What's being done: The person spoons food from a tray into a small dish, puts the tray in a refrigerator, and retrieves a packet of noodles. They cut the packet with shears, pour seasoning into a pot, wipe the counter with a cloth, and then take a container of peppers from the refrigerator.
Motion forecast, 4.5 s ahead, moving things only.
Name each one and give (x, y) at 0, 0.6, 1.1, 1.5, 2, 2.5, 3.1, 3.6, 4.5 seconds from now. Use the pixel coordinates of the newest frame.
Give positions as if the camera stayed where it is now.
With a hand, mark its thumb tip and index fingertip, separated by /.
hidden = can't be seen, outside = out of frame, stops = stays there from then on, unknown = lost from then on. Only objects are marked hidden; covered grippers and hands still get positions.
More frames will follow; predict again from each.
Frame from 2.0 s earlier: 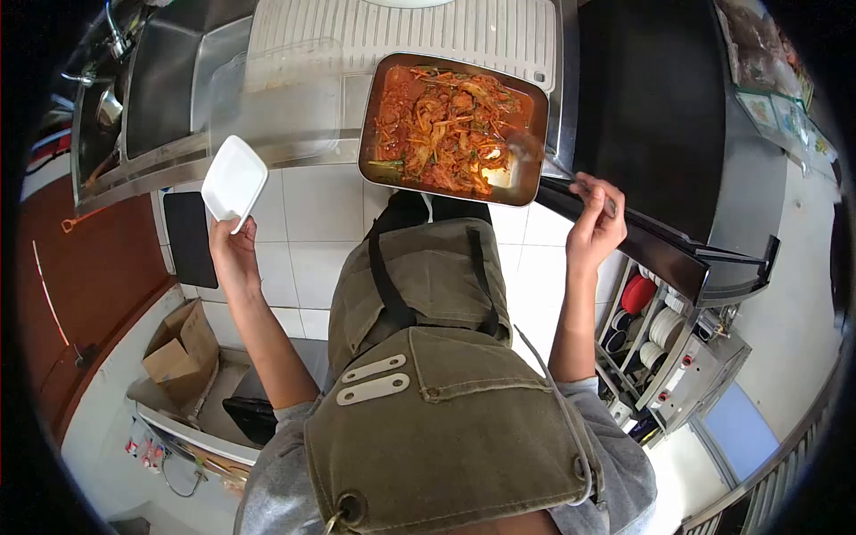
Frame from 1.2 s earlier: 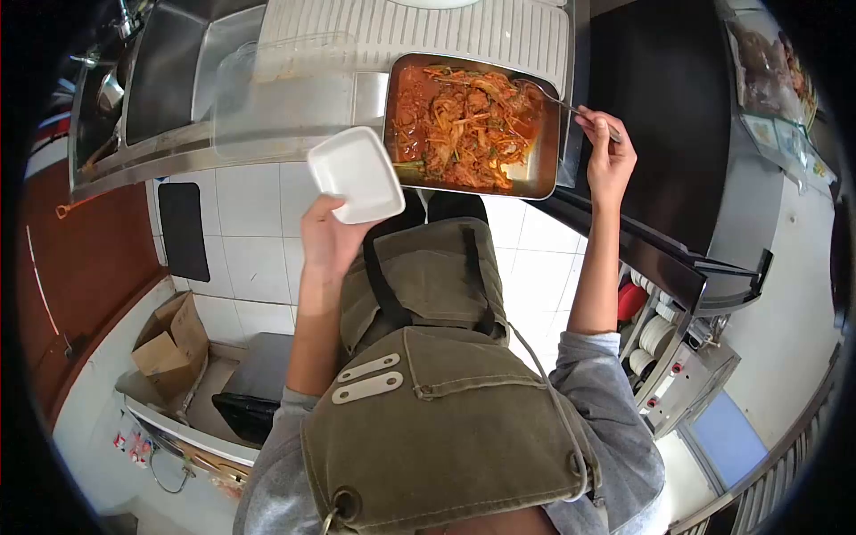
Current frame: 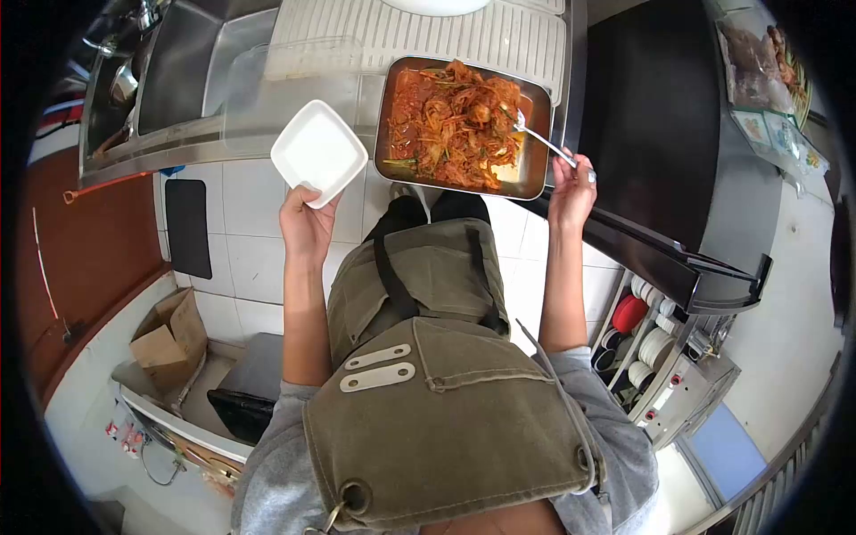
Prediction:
small white square dish: (318, 152) (355, 124) (362, 123) (367, 122) (357, 126) (356, 133) (362, 131) (366, 129) (407, 107)
long metal spoon: (540, 139) (576, 153) (540, 160) (585, 160) (549, 163) (546, 178) (554, 166) (562, 160) (599, 141)
left hand: (313, 189)/(318, 157) (305, 125)/(340, 113) unknown
right hand: (588, 162)/(576, 156) (631, 182)/(619, 176) (592, 176)/(582, 172) (636, 182)/(626, 178) (601, 171)/(588, 168) (601, 201)/(587, 194) (601, 192)/(589, 185) (615, 181)/(602, 174) (668, 183)/(652, 172)

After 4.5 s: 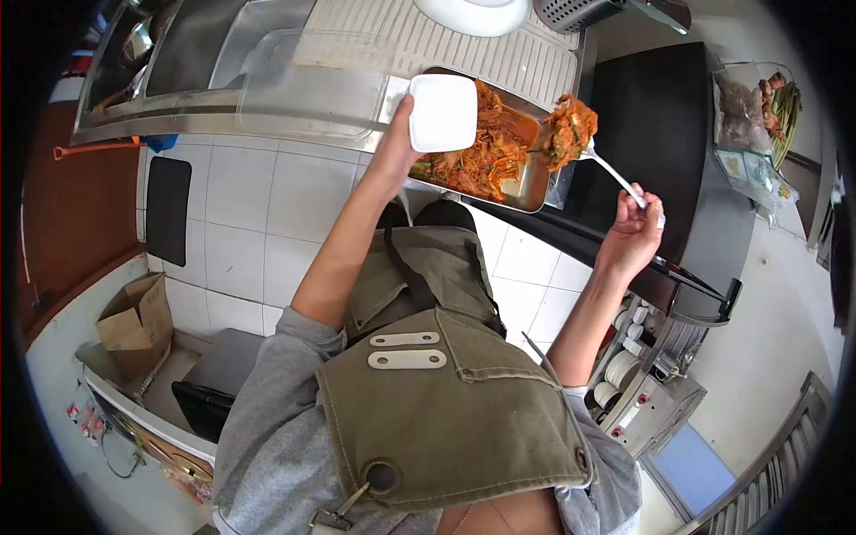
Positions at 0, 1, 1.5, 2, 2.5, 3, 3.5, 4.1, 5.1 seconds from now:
small white square dish: (443, 112) (502, 120) (489, 118) (417, 89) (422, 94) (457, 113) (490, 139) (488, 137) (390, 110)
long metal spoon: (605, 166) (567, 154) (588, 144) (561, 186) (543, 204) (595, 195) (556, 165) (525, 167) (545, 195)
left hand: (410, 96)/(432, 99) (463, 105)/(499, 101) (447, 106)/(485, 99) (374, 90)/(405, 73) (377, 94)/(408, 77) (414, 104)/(446, 96) (451, 121)/(488, 120) (446, 118)/(483, 119) (343, 110)/(375, 96)
right hand: (659, 205)/(647, 195) (625, 168)/(609, 163) (657, 156)/(639, 151) (599, 201)/(589, 198) (589, 220)/(577, 216) (645, 224)/(633, 216) (587, 198)/(584, 198) (543, 221)/(546, 213) (595, 194)/(582, 194)

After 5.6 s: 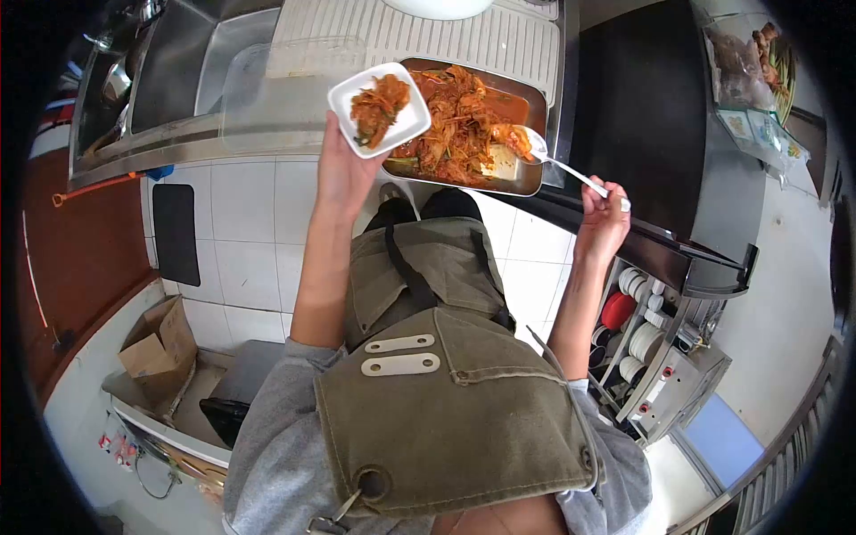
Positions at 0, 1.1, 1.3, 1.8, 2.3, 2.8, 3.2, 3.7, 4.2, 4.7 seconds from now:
small white square dish: (379, 110) (435, 120) (434, 120) (692, 185) (709, 204) (723, 200) stops
long metal spoon: (568, 170) (529, 151) (588, 139) (535, 195) (523, 153) (531, 156) (532, 156) (546, 145) (549, 137) (545, 147)
clear plastic lid: (289, 94) (289, 94) (289, 94) (289, 94) (289, 94) (289, 94) (289, 94) (289, 94) (231, 96) (471, 121)
left hand: (333, 112)/(367, 95) (382, 111)/(422, 101) (381, 109)/(419, 103) (692, 131)/(690, 158) (715, 172)/(714, 186) (725, 177)/(692, 137) (242, 126)/(199, 155) (225, 155)/(228, 160) (161, 164)/(164, 153) (508, 215)/(508, 204)
right hand: (621, 190)/(608, 184) (599, 189)/(585, 182) (657, 196)/(641, 180) (569, 218)/(556, 216) (581, 212)/(570, 206) (559, 208)/(553, 194) (586, 191)/(572, 177) (597, 179)/(585, 171) (593, 183)/(584, 169) (549, 189)/(553, 183)

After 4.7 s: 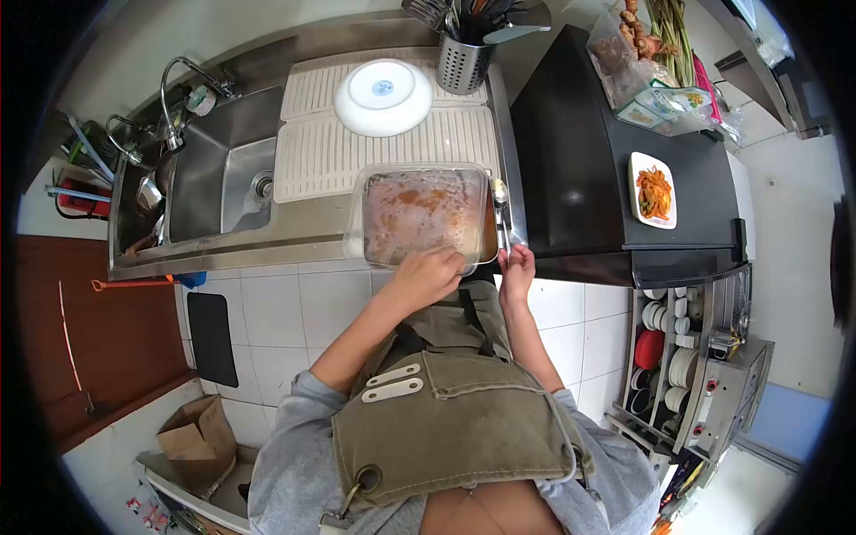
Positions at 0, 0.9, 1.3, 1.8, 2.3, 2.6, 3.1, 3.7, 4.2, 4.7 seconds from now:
metal tray of kimchi: (428, 217) (428, 217) (428, 223) (406, 249) (466, 342) (533, 351) (543, 334) (554, 287) (565, 261) (569, 257)
clear plastic lid: (417, 214) (428, 217) (429, 219) (410, 248) (474, 344) (538, 352) (546, 333) (557, 286) (564, 260) (566, 257)
black refrigerator door: (642, 269) (642, 269) (642, 269) (634, 259) (658, 326) (659, 339) (663, 330) stops
left hand: (459, 278)/(456, 269) (467, 247)/(465, 227) (377, 247)/(357, 247) (364, 292)/(367, 285) (424, 378)/(425, 373) (497, 362)/(498, 359) (527, 299)/(523, 296) (563, 221)/(556, 222) stops
right hand: (513, 251)/(515, 245) (493, 237)/(497, 234) (574, 263)/(596, 257) (636, 285)/(640, 279) (647, 435)/(648, 423) (636, 445)/(637, 435) (570, 380)/(564, 374) (557, 308)/(551, 307) (563, 278)/(558, 276) (564, 271)/(562, 271)

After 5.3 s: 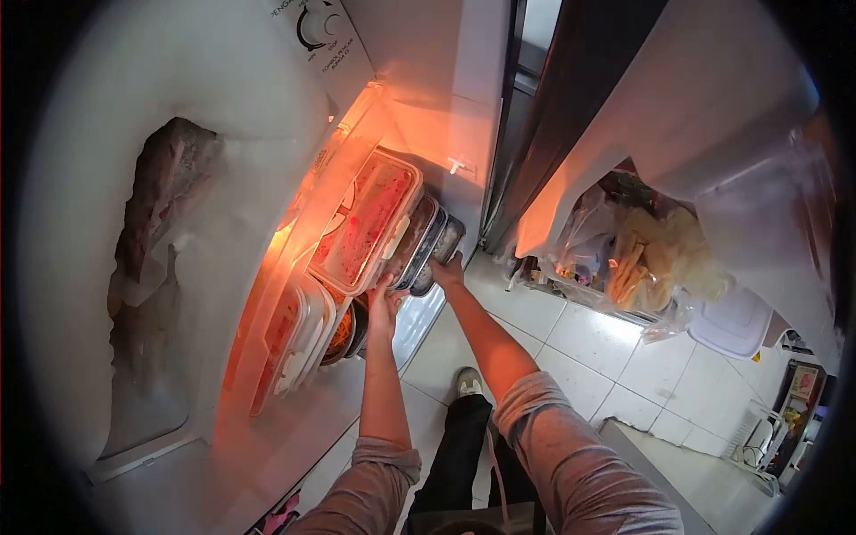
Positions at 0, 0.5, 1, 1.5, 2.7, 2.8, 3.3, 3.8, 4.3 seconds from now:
metal tray of kimchi: (440, 253) (424, 246) (424, 246) (424, 246) hidden hidden hidden hidden hidden
black refrigerator door: (682, 214) (682, 214) (682, 214) (694, 168) (466, 258) (430, 209) (364, 236) (347, 265) (347, 265)
left hand: (388, 276)/(382, 269) (381, 279)/(376, 276) (443, 522)/(426, 512) outside unknown
right hand: (432, 257)/(456, 250) (439, 275)/(448, 252) (734, 426)/(730, 414) unknown

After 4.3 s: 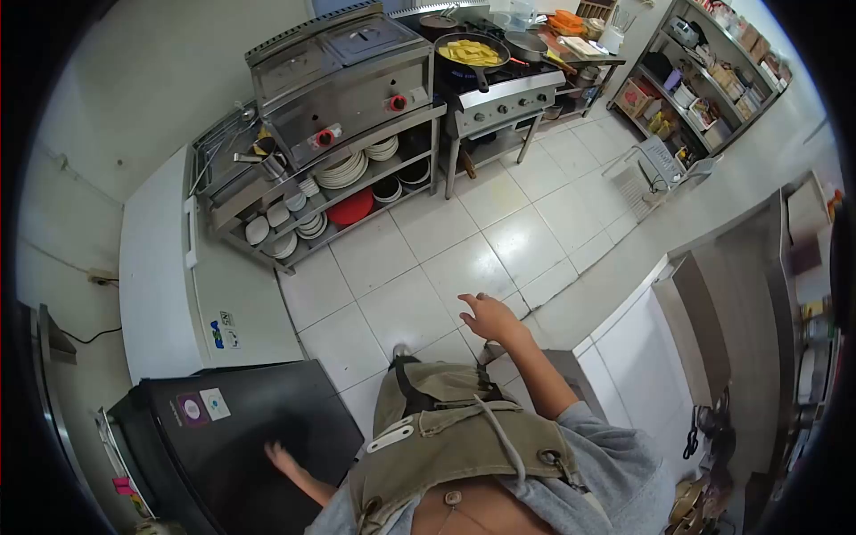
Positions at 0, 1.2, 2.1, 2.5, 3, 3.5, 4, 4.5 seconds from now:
left hand: (276, 440)/(264, 439) (489, 74)/(491, 80) (505, 76)/(511, 81) (497, 74)/(509, 82) (495, 157)/(487, 160) (554, 152)/(554, 158) (554, 137)/(547, 143) (612, 77)/(609, 80)
right hand: (463, 317)/(463, 298) (544, 136)/(545, 136) (561, 72)/(562, 71) (548, 68)/(550, 69) (592, 152)/(598, 156) (591, 213)/(583, 231) (638, 151)/(637, 160) (685, 98)/(684, 101)

